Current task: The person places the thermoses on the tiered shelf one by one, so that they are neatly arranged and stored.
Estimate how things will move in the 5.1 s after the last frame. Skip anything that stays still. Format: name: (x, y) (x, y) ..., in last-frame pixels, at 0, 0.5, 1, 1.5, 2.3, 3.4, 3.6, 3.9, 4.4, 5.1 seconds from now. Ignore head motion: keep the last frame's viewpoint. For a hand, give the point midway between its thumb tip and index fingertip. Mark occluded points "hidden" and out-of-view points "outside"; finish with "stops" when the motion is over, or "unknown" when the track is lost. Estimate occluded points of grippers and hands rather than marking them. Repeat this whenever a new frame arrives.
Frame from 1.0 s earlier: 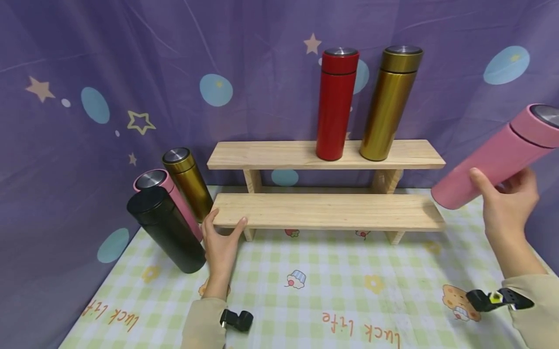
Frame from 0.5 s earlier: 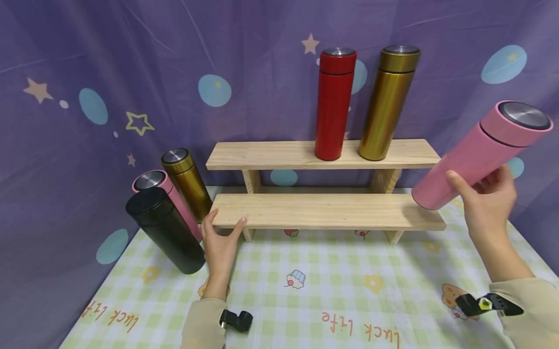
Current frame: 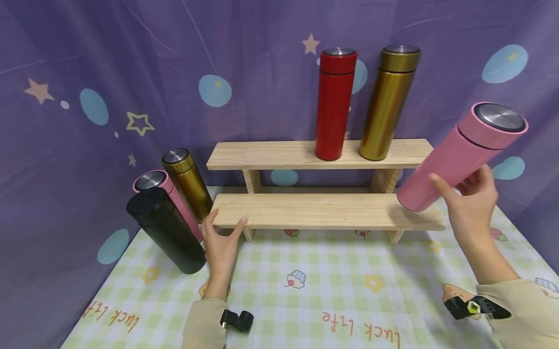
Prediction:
pink thermos: (459, 158) (441, 155) (428, 152) (404, 149) (360, 151) (314, 139) (306, 137) (301, 132) (296, 121) (282, 113)
right hand: (438, 167) (422, 166) (409, 162) (386, 159) (344, 161) (303, 147) (297, 146) (291, 138) (286, 126) (274, 116)

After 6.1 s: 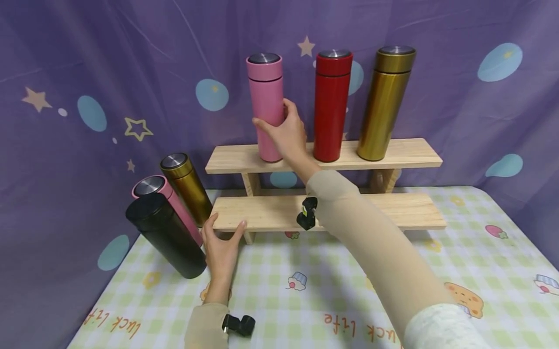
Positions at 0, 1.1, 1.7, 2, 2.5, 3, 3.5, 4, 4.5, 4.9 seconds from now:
right hand: (262, 108) (260, 110) (263, 111) (267, 117) (279, 131) (299, 155) (320, 181) (355, 196) (381, 198) (396, 199)

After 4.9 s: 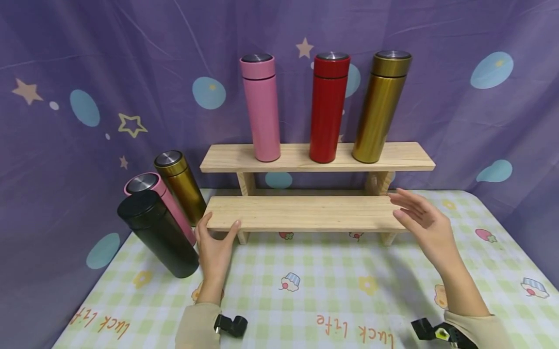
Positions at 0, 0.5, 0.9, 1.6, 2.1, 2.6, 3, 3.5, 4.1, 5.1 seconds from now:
right hand: (390, 201) (406, 200) (419, 200) (427, 205) (426, 211) (421, 216) (417, 216) (412, 217) stops

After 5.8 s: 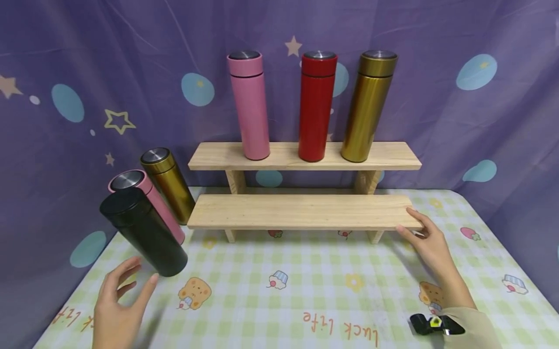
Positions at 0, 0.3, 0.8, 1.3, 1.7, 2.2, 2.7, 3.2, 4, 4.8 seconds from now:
black thermos: (145, 233) (145, 233) (145, 233) (145, 232) (145, 232) (144, 232) (139, 232) (145, 233) (168, 222) (214, 205)
left hand: (141, 264) (132, 256) (140, 244) (146, 238) (146, 238) (146, 238) (143, 238) (151, 241) (174, 232) (213, 215)

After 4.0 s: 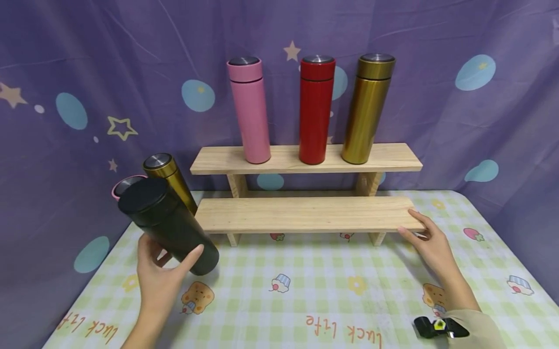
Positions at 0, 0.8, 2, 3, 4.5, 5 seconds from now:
black thermos: (170, 226) (216, 208) (282, 189) (320, 179) (366, 169) (376, 174)
left hand: (176, 235) (215, 218) (276, 196) (314, 185) (357, 174) (365, 179)

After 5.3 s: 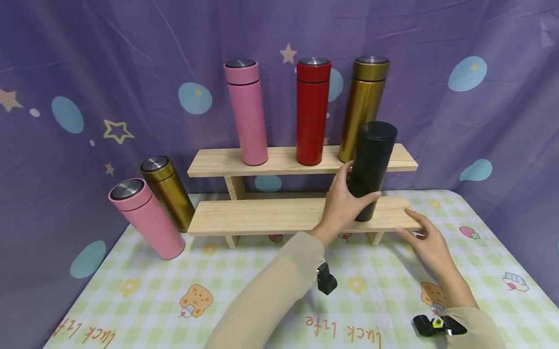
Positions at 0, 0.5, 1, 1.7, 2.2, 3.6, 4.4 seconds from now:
left hand: (361, 176) (364, 176) (360, 178) (343, 195) (307, 209) (186, 240) (125, 237)

